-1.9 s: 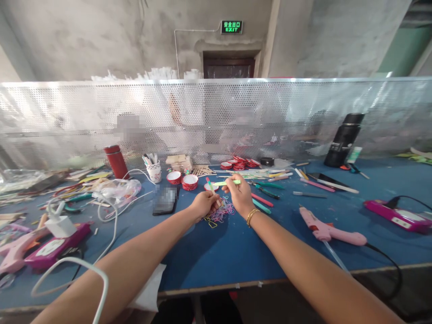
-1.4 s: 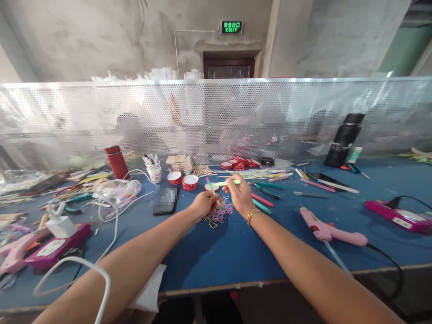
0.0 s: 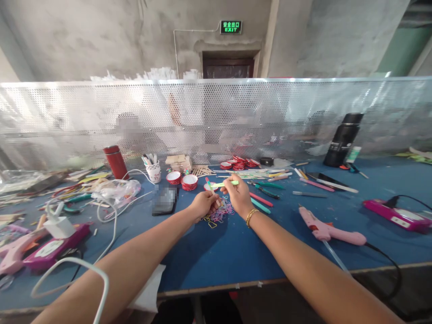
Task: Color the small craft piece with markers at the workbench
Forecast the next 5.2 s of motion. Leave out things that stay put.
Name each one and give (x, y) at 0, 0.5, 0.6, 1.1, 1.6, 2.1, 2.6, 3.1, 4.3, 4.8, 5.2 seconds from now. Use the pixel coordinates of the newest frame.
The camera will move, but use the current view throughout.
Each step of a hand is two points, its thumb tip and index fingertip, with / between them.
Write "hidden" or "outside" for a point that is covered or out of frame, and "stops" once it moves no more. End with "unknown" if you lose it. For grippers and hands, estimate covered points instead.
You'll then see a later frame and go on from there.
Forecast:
wooden craft stick with colored stripes: (211, 188) (212, 189) (211, 189) (212, 189) (212, 189) (211, 189) (211, 188) (210, 188) (211, 188) (212, 179) (209, 174)
light green marker: (225, 184) (227, 183) (225, 184) (227, 183) (226, 184) (227, 184) (226, 185) (226, 185) (227, 184) (235, 180) (234, 179)
left hand: (220, 194)/(220, 203) (221, 194)/(220, 203) (220, 194)/(220, 203) (222, 194)/(220, 203) (221, 194)/(220, 203) (221, 194)/(220, 202) (219, 194)/(219, 202) (219, 194)/(220, 202) (221, 194)/(220, 202) (221, 184)/(221, 193) (218, 178)/(217, 188)
right hand: (226, 180)/(227, 186) (226, 179)/(227, 185) (226, 180)/(226, 186) (227, 180)/(227, 185) (226, 180)/(226, 186) (227, 180)/(227, 186) (226, 181)/(226, 186) (227, 181)/(226, 186) (227, 180)/(227, 186) (230, 176)/(226, 175) (229, 175)/(224, 176)

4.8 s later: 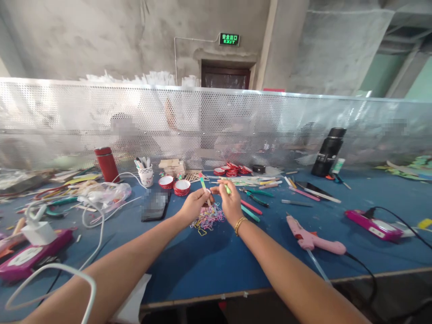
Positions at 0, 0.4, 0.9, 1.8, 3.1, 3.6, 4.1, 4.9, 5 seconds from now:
wooden craft stick with colored stripes: (204, 186) (202, 182) (203, 184) hidden (187, 183) stops
light green marker: (227, 188) (227, 187) (243, 175) (220, 175) (233, 204) (239, 210) stops
white marker with green end: hidden (236, 213) (236, 213) (236, 213) (236, 213) (236, 213) (236, 213) (217, 197) (212, 197)
right hand: (221, 184)/(218, 183) (220, 183)/(216, 184) (237, 180)/(240, 165) (223, 172)/(220, 171) (240, 207)/(239, 206) (226, 195)/(218, 195) (239, 194)/(235, 193) (225, 203)/(226, 205) (220, 202)/(221, 205)

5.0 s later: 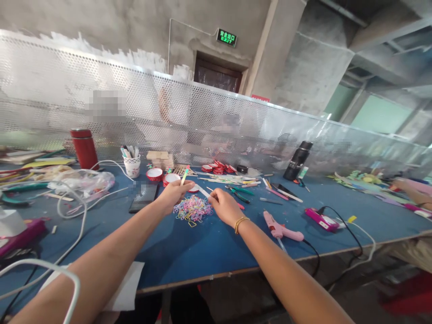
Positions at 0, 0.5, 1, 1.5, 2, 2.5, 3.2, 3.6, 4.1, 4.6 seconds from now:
wooden craft stick with colored stripes: (184, 178) (182, 175) (187, 177) (187, 180) (190, 185) (194, 187) (197, 187) (197, 186) (196, 185) (199, 187)
white marker with green end: (204, 192) (217, 189) (216, 183) (224, 168) (219, 183) (211, 189) (215, 189) (217, 187) stops
left hand: (196, 184)/(194, 186) (194, 180)/(190, 184) (194, 183)/(192, 186) (192, 182)/(196, 187) (198, 189)/(196, 197) (203, 192)/(202, 200) (204, 194)/(204, 200) (204, 193)/(205, 201) (203, 193)/(205, 199) (208, 197)/(207, 204)
right hand: (211, 197)/(211, 199) (212, 195)/(214, 194) (210, 187)/(212, 191) (219, 173)/(218, 161) (212, 180)/(209, 182) (206, 186)/(206, 185) (208, 185)/(208, 185) (210, 183)/(211, 184) (211, 183)/(213, 185) (214, 181)/(214, 184)

